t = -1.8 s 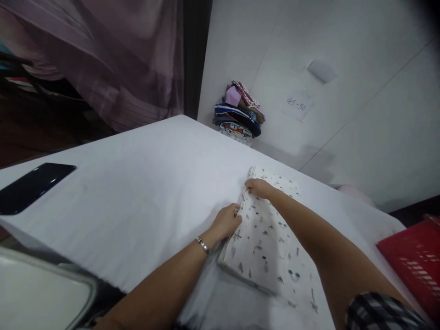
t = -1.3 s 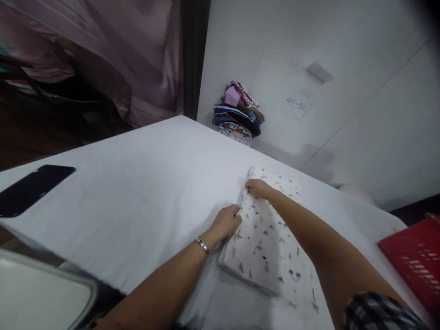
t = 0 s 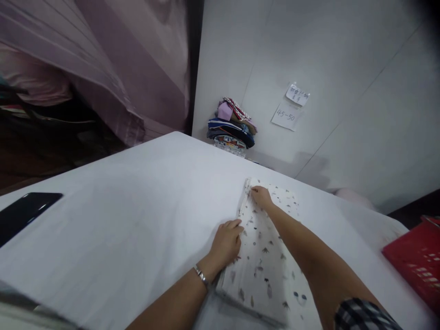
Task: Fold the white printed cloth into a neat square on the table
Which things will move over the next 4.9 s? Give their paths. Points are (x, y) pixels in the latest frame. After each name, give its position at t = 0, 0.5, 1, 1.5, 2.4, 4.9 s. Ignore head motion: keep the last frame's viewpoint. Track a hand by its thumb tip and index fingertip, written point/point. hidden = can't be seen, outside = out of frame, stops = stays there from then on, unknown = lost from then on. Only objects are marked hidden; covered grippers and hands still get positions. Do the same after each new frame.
right hand: (253, 191)/(250, 193) (251, 181)/(251, 186) (252, 179)/(250, 184) (250, 180)/(250, 183) (249, 180)/(248, 184) (256, 177)/(259, 173)

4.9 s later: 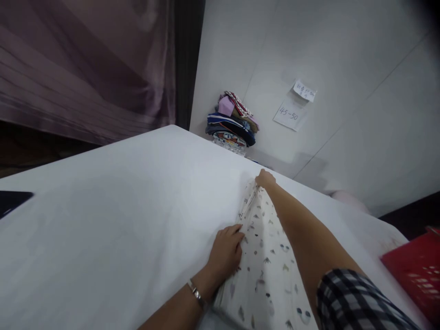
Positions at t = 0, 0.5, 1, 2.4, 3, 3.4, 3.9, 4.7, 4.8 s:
white printed cloth: (268, 252) (264, 250) (265, 251) (265, 235) (262, 235) (263, 236) (263, 237) stops
left hand: (236, 245)/(246, 239) (236, 247)/(246, 240) (235, 244)/(244, 234) (261, 179)/(261, 179) (258, 179)/(258, 179) (254, 183)/(254, 181) (251, 182)/(252, 180) (261, 201)/(259, 190) (259, 217)/(256, 203)
right hand: (258, 179)/(260, 174) (245, 181)/(247, 177) (254, 180)/(256, 173) (290, 194)/(286, 183) (288, 194)/(285, 190) (290, 198)/(285, 194) (289, 198)/(287, 191) (286, 214)/(290, 206) (286, 231)/(290, 221)

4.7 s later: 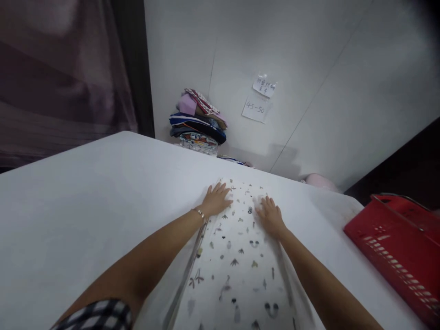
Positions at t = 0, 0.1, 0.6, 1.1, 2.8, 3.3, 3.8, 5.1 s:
white printed cloth: (238, 240) (239, 241) (240, 247) (245, 255) (289, 295) (281, 277) (270, 204) (239, 242)
left hand: (231, 202)/(229, 191) (228, 220)/(227, 205) (213, 242)/(213, 225) (200, 274)/(192, 256) (229, 236)/(232, 235) (218, 219)/(217, 215) unknown
right hand: (258, 209)/(262, 200) (259, 228)/(263, 216) (264, 264)/(266, 246) (295, 323)/(294, 289) outside unknown

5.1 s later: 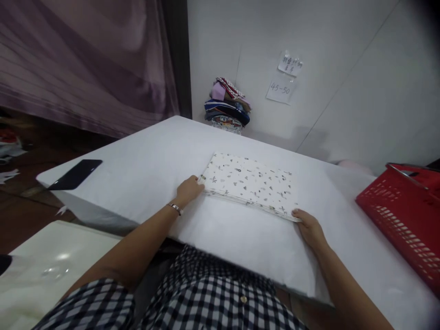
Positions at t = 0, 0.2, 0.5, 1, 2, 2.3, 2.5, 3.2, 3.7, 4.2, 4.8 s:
left hand: (201, 186)/(198, 182) (204, 185)/(203, 179) (220, 192)/(222, 193) (222, 193)/(224, 194) (221, 193)/(223, 195) (221, 192)/(223, 195) (222, 192)/(224, 194) (228, 196)/(229, 199) (229, 195)/(228, 197) (221, 191)/(224, 191) (227, 196)/(228, 198)
right hand: (299, 220)/(292, 215) (298, 224)/(287, 213) (256, 205)/(250, 204) (243, 198)/(239, 198) stops

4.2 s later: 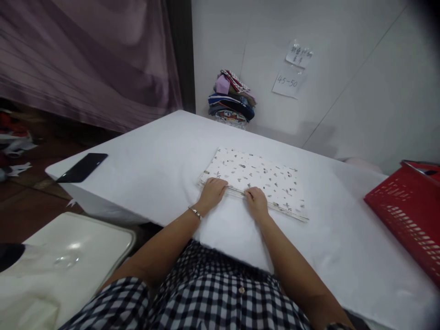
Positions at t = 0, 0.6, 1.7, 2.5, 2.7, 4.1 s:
left hand: (225, 187)/(228, 187) (231, 191)/(232, 194) (223, 193)/(227, 193) (216, 190)/(218, 192) (215, 190)/(217, 192) (200, 188)/(208, 183)

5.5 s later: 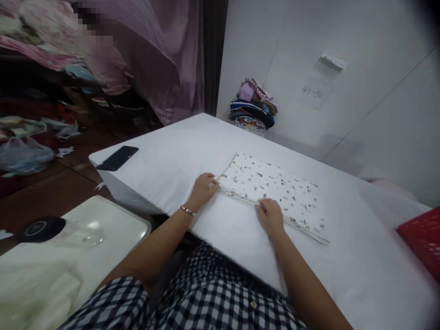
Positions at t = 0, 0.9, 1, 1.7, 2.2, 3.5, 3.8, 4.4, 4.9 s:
right hand: (258, 205)/(257, 203) (258, 205)/(257, 203) (258, 206)/(257, 203) (259, 206)/(257, 203) (260, 205)/(257, 205) (221, 185)/(221, 187) (222, 184)/(221, 187) (220, 186)/(219, 189) (240, 204)/(234, 195)

